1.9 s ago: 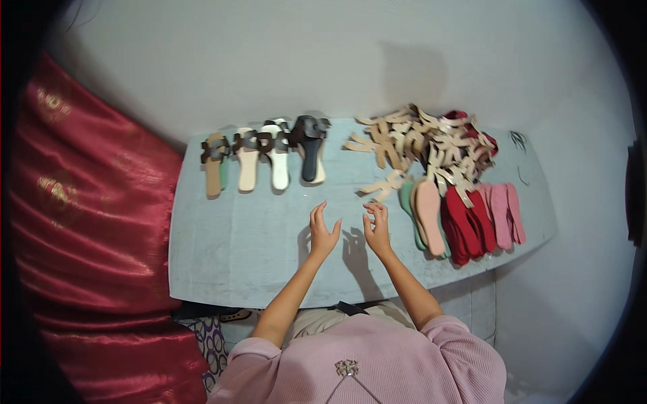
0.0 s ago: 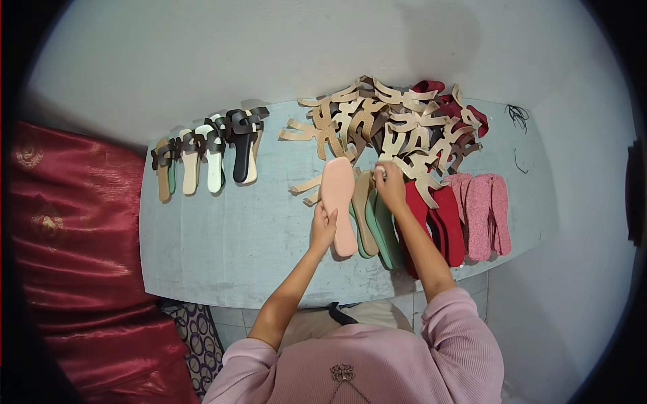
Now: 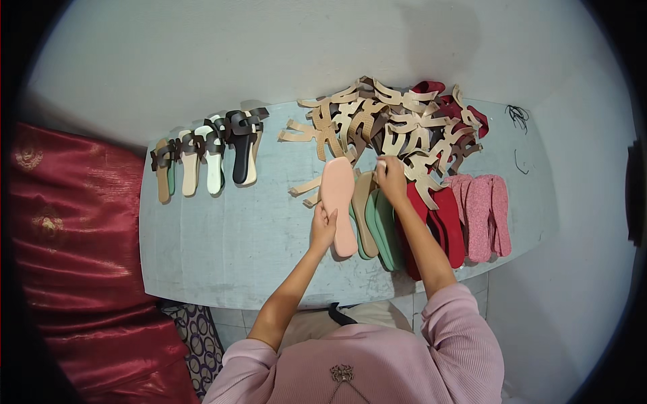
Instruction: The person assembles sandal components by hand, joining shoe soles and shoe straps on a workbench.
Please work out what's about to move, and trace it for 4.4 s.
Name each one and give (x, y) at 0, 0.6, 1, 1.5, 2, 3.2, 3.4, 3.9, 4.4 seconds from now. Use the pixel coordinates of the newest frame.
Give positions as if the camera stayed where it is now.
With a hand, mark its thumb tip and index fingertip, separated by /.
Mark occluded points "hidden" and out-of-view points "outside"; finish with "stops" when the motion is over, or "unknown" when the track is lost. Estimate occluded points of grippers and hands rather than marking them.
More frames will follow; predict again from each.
peach-pink sandal sole: (340, 206) (337, 205) (336, 204) (327, 219) (310, 247) (295, 274) stops
dark brown H-shaped strap: hidden hidden hidden (389, 91) (307, 203) (290, 257) stops
right hand: (380, 165)/(380, 160) (381, 125)/(381, 114) (379, 106)/(377, 101) (391, 101)/(387, 88) (320, 213)/(320, 202) (314, 278)/(314, 270) (313, 279)/(312, 269) (299, 287)/(302, 265) (301, 284)/(301, 262)

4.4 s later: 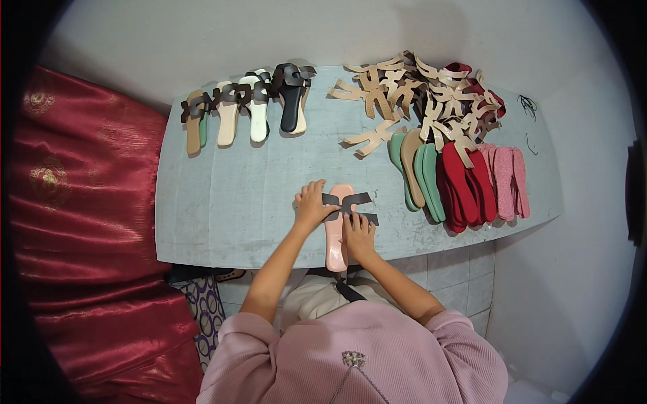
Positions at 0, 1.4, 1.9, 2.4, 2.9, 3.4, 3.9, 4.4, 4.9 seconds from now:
peach-pink sandal sole: (338, 227) (322, 224) (333, 231) stops
dark brown H-shaped strap: (341, 207) (323, 203) (331, 210) stops
left hand: (337, 210)/(323, 182) (301, 202)/(283, 181) (334, 244)/(324, 220) stops
right hand: (342, 241)/(347, 215) (332, 221)/(328, 222) (341, 225)/(340, 226) (376, 207)/(381, 197) (359, 198)/(363, 188) (359, 200)/(359, 197) (348, 209)/(348, 200) (341, 210)/(342, 199) (341, 219)/(342, 206)

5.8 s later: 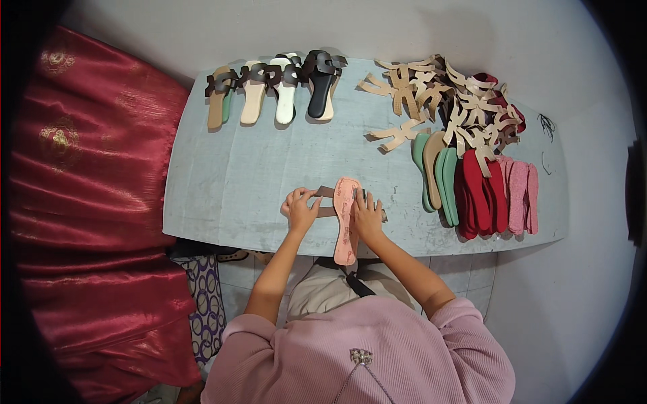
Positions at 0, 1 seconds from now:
left hand: (319, 200)/(314, 194) (346, 200)/(348, 196)

